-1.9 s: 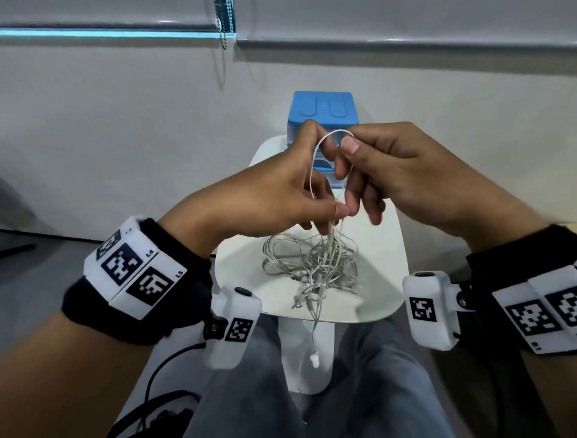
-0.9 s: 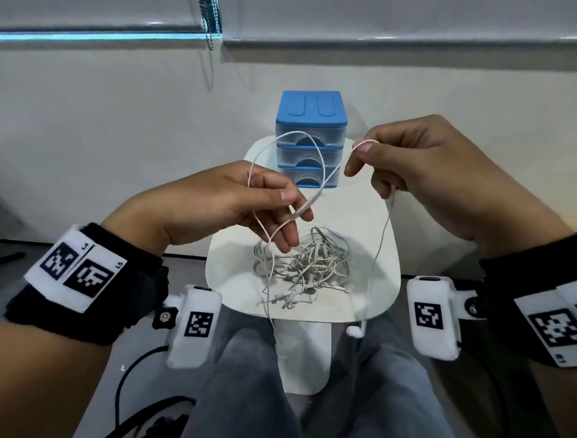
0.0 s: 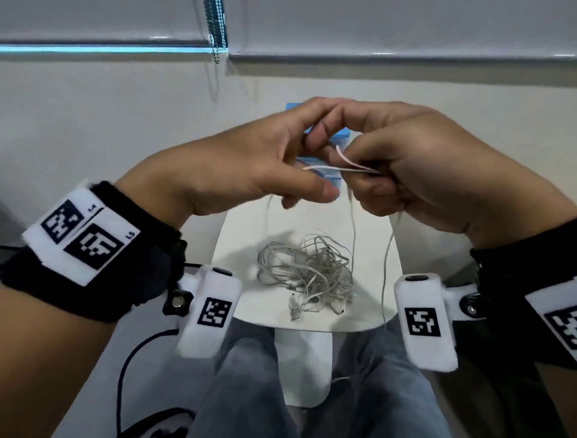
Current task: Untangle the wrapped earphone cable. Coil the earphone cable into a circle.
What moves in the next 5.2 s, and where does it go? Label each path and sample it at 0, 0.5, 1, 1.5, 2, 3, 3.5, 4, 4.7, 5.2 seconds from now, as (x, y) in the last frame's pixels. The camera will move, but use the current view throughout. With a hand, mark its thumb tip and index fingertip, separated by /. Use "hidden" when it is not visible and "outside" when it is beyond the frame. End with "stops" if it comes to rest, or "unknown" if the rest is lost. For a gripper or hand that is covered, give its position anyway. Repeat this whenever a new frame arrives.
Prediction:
single white earphone cable: hidden hidden (349, 180) (307, 142) (321, 79) (344, 55) (346, 55) (316, 163) (319, 184) (319, 184)
left hand: (328, 199)/(352, 139) (280, 79)/(271, 113) (358, 248)/(349, 269) (256, 157)/(253, 185) (318, 71)/(323, 104) (330, 2)/(349, 18) (270, 100)/(278, 90) (284, 181)/(297, 173) (278, 193)/(279, 178) (311, 235)/(305, 247)
right hand: (349, 161)/(321, 151) (380, 173)/(386, 198) (482, 0)/(460, 21) (439, 165)/(435, 168) (364, 172)/(354, 130) (260, 213)/(250, 197) (344, 122)/(340, 134) (331, 198)/(325, 192) (332, 203)/(338, 175) (337, 257)/(331, 252)

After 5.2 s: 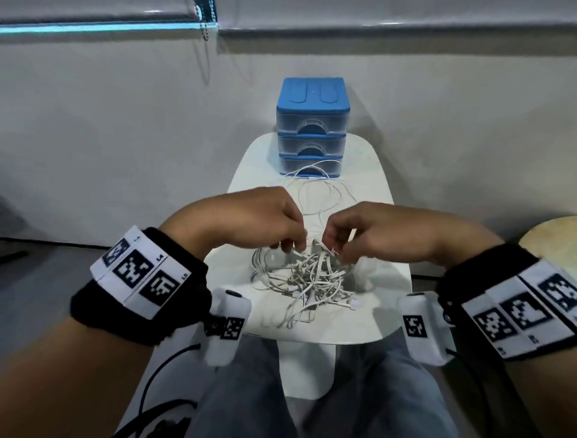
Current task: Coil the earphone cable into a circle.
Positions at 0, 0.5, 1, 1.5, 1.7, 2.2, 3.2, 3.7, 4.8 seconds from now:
tangled bundle of white earphones: (308, 275) (312, 273) (310, 247) (313, 241) (308, 237) (295, 221) (317, 253) (326, 252) (317, 237)
left hand: (309, 237)/(302, 251) (321, 284)/(306, 283) (305, 222)/(289, 242) (303, 221)/(312, 234) (293, 218)/(306, 227) (276, 205)/(294, 205) (316, 248)/(330, 228) (326, 240)/(330, 207) (322, 216)/(319, 188)
right hand: (338, 262)/(330, 256) (323, 264)/(336, 262) (351, 220)/(353, 228) (350, 229)/(351, 221) (346, 244)/(350, 233) (313, 247)/(320, 253) (340, 213)/(339, 217) (341, 214)/(336, 221) (327, 226)/(339, 232)

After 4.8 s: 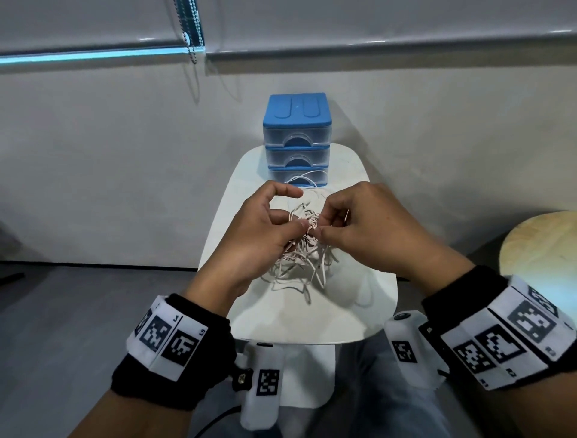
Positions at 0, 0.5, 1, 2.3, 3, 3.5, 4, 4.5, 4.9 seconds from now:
tangled bundle of white earphones: (305, 242) (303, 244) (309, 242) (309, 232) (301, 229) (296, 227) (299, 237) (297, 239) (290, 241)
left hand: (307, 222)/(303, 196) (303, 220)/(300, 198) (330, 229)/(322, 197) (306, 211)/(313, 207) (299, 209)/(303, 200) (289, 212)/(307, 188) (283, 206)/(298, 212) (316, 226)/(307, 214) (306, 237)/(307, 216)
right hand: (312, 231)/(324, 236) (318, 230)/(323, 236) (316, 201)/(317, 202) (317, 192)/(312, 186) (317, 233)/(322, 236) (319, 192)/(323, 205) (362, 162)/(363, 173) (337, 136)/(338, 149) (347, 121)/(347, 131)

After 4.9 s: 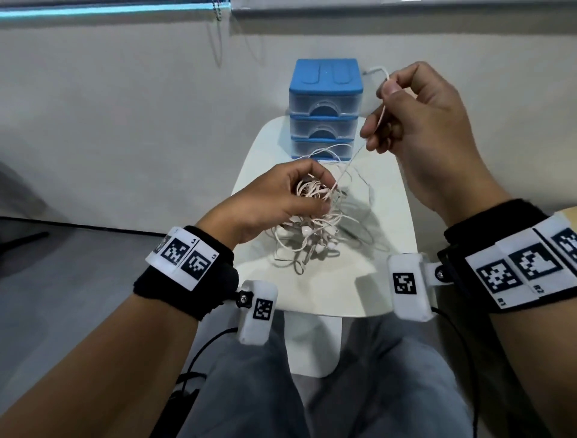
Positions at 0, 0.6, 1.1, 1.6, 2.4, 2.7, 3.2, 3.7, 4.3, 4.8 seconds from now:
tangled bundle of white earphones: (314, 212) (317, 210) (312, 213) (316, 210) (320, 210) (320, 198) (315, 211) (319, 213) (311, 220) (305, 216)
left hand: (330, 210)/(332, 189) (311, 208)/(327, 183) (301, 208)/(320, 179) (313, 202)/(328, 163) (331, 209)/(338, 162) (324, 159)/(345, 173) (323, 173)/(328, 186) (338, 176)/(340, 188) (321, 205)/(325, 182) (329, 227)/(306, 174)
right hand: (387, 85)/(386, 96) (373, 114)/(372, 116) (384, 145)/(379, 151) (337, 214)/(346, 220) (324, 194)/(315, 187) (369, 109)/(369, 107) (422, 120)/(413, 96) (351, 171)/(349, 179) (451, 188)/(429, 163) (361, 244)/(360, 239)

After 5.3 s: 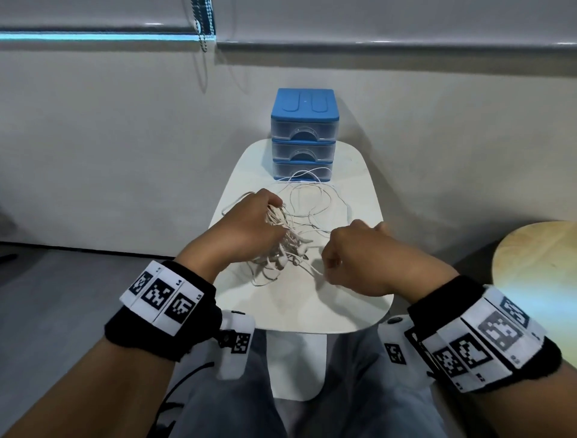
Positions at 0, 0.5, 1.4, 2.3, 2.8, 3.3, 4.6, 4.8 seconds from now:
tangled bundle of white earphones: (284, 239) (280, 248) (290, 234) (299, 230) (310, 240) (308, 224) (301, 253) (298, 257)
left hand: (279, 227)/(283, 202) (275, 219)/(288, 213) (282, 247)/(297, 196) (275, 197)/(279, 159) (317, 202)/(305, 225) (315, 199)/(302, 202) (316, 216)/(313, 223) (306, 214)/(306, 220)
right hand: (330, 268)/(338, 278) (302, 262)/(311, 271) (324, 250)/(320, 257) (298, 190)/(297, 211) (340, 136)/(325, 149) (312, 204)/(332, 217) (410, 73)/(412, 100) (439, 113)/(447, 143)

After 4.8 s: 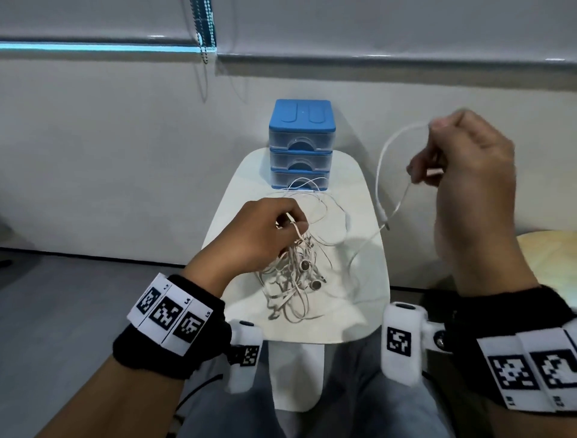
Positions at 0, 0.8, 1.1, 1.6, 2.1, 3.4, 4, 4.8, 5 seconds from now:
tangled bundle of white earphones: (296, 266) (285, 261) (286, 254) (306, 259) (299, 258) (296, 278) (297, 278) (308, 283) (311, 270)
left hand: (304, 224)/(304, 230) (283, 218)/(290, 216) (273, 210)/(286, 196) (311, 246)/(309, 243) (304, 208)/(298, 214) (262, 263)/(268, 272) (270, 252)/(281, 259) (288, 253)/(299, 241) (293, 248)/(302, 235)
right hand: (432, 128)/(440, 157) (303, 285)/(306, 277) (316, 265)/(311, 268) (327, 216)/(322, 225) (329, 224)/(337, 233) (325, 258)/(314, 262) (319, 261)/(317, 264) (285, 274)/(310, 292) (292, 285)/(317, 304)

